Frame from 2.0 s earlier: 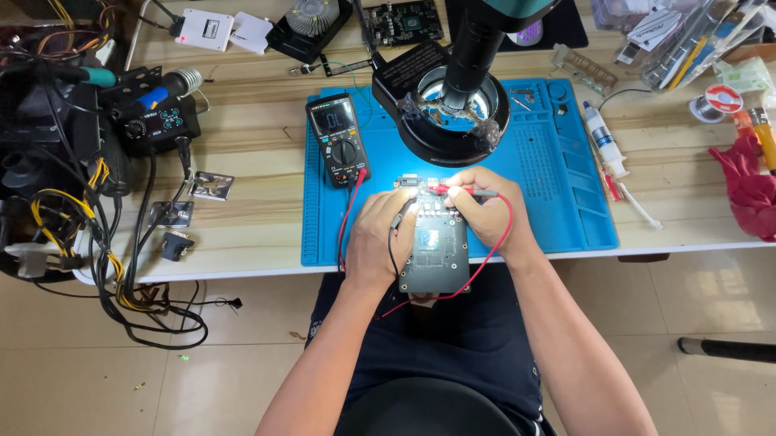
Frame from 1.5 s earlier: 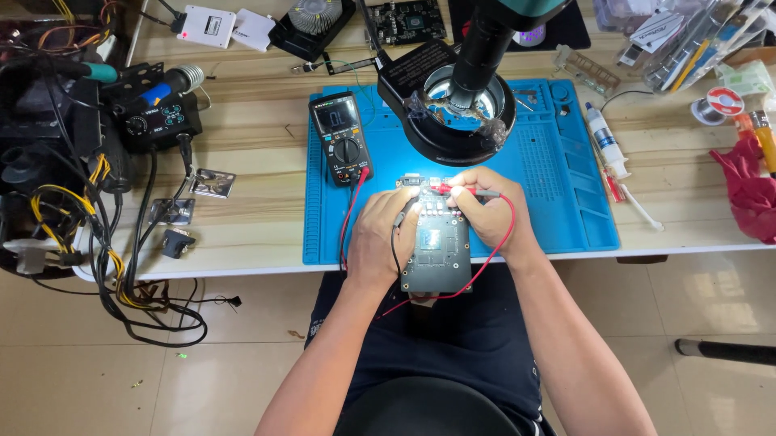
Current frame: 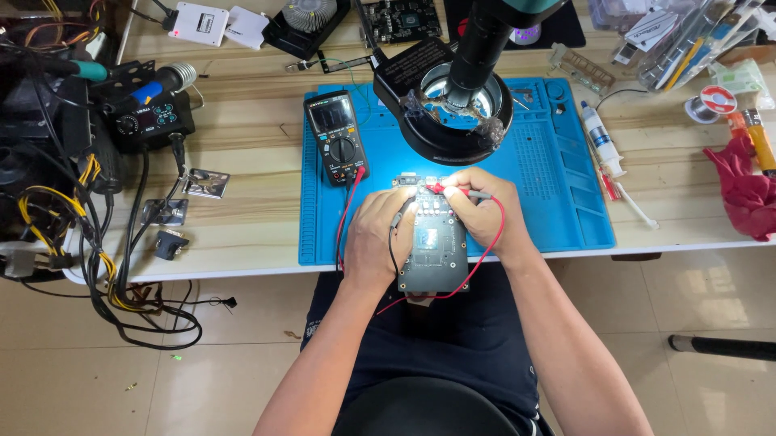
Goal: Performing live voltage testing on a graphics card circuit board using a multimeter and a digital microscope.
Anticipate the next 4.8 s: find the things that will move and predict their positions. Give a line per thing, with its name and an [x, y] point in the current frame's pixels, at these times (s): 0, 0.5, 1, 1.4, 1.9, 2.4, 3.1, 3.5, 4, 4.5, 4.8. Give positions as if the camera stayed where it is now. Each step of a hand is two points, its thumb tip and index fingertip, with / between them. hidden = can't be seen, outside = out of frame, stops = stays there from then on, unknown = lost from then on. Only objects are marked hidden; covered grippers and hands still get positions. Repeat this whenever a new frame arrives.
red multimeter probe: [461, 191] [461, 191] [460, 191] [460, 191] [463, 191] [457, 197] [456, 201] [448, 205] stops
right hand: [447, 190]/[444, 186] [448, 190]/[444, 186] [448, 191]/[445, 186] [448, 191]/[444, 187] [450, 189]/[445, 183] [445, 194]/[440, 187] [442, 196]/[441, 193] [439, 199]/[437, 203] stops

